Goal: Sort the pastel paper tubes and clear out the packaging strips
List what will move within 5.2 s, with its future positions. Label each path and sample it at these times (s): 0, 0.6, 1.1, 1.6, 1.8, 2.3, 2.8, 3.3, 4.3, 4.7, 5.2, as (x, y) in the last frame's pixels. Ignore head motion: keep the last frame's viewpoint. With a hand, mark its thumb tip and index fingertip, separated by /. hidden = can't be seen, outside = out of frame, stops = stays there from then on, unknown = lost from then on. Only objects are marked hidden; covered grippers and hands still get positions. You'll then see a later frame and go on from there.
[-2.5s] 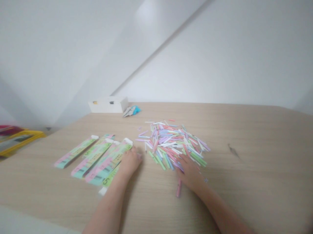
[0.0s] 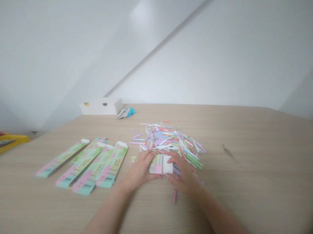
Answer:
left hand: (161, 178)/(159, 154) (162, 176)/(159, 154) (163, 175)/(160, 154) (163, 172)/(160, 154) (163, 171)/(161, 155) (163, 170)/(161, 155) (162, 170)/(161, 154) (162, 170)/(161, 153) (162, 170)/(162, 153) (158, 165)/(162, 154) (161, 168)/(159, 152)
right hand: (170, 174)/(168, 163) (170, 171)/(164, 162) (170, 169)/(168, 154) (173, 162)/(166, 152) (168, 163)/(164, 151) (168, 162)/(165, 151) (169, 165)/(165, 151) (168, 165)/(163, 152) (167, 170)/(166, 152) (163, 176)/(167, 153) (168, 166)/(166, 151)

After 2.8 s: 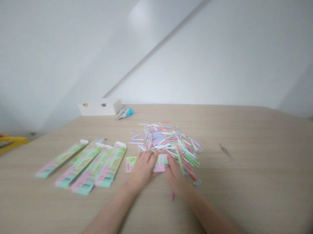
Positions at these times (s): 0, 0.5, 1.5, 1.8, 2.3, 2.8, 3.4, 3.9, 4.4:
green and pink paper carton: (146, 164) (146, 162) (146, 164) (146, 164) (144, 163) (144, 163) (161, 151) (160, 153) (164, 147)
left hand: (160, 169)/(159, 153) (160, 169)/(159, 152) (160, 169)/(160, 152) (156, 164)/(161, 153) (159, 167)/(157, 151) (158, 168)/(159, 151) (153, 158)/(145, 141) unknown
right hand: (166, 164)/(163, 150) (166, 164)/(161, 151) (165, 169)/(164, 151) (161, 175)/(165, 152) (166, 164)/(164, 150) (162, 171)/(162, 151) (175, 153)/(173, 149) (177, 151)/(175, 153) (179, 149)/(178, 156)

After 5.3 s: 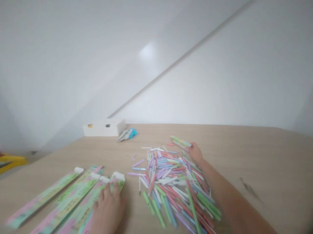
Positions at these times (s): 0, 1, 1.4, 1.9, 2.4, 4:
green and pink paper carton: (181, 144) (181, 153) (183, 158) (183, 164) (172, 144) (165, 162)
pile of pastel tubes: (175, 186) (175, 186) (175, 186) (175, 186) (175, 186) (177, 192)
left hand: (119, 194)/(115, 183) (121, 196)/(117, 186) (122, 196)/(117, 186) (124, 195)/(120, 184) (124, 199)/(123, 186) (135, 196)/(136, 186)
right hand: (188, 146)/(189, 144) (192, 153)/(191, 153) (195, 160)/(194, 159) (197, 165)/(195, 164) (178, 144)/(179, 142) (178, 160)/(173, 157)

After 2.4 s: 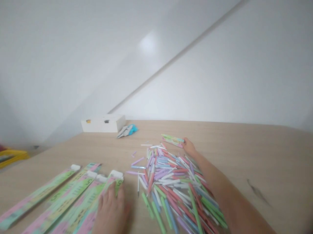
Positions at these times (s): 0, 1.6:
green and pink paper carton: (174, 141) (166, 160)
pile of pastel tubes: (176, 187) (178, 196)
left hand: (121, 200)/(121, 186) (134, 196)/(135, 185)
right hand: (180, 142)/(180, 140) (180, 159)/(174, 156)

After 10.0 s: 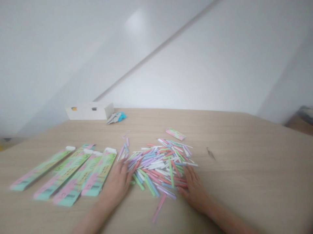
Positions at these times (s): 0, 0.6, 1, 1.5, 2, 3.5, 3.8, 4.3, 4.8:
green and pink paper carton: (100, 172) (100, 172) (100, 172) (100, 172) (103, 171) hidden (137, 151) (147, 159) (147, 162)
right hand: (180, 187)/(183, 167) (180, 158)/(182, 147) (179, 138)/(181, 135) (178, 138)/(184, 137) (169, 139)/(170, 135) (161, 156)/(157, 154) (163, 150)/(160, 144) (168, 152)/(162, 143) (167, 159)/(160, 150)

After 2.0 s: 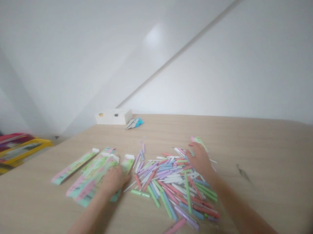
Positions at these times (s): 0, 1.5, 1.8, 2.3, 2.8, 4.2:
green and pink paper carton: (120, 177) hidden (153, 161) (163, 172) (163, 175) (164, 173)
right hand: (188, 150)/(189, 146) (178, 170)/(174, 167) (180, 163)/(177, 156) (187, 167)/(179, 155) (186, 175)/(178, 163) (182, 170)/(177, 156)

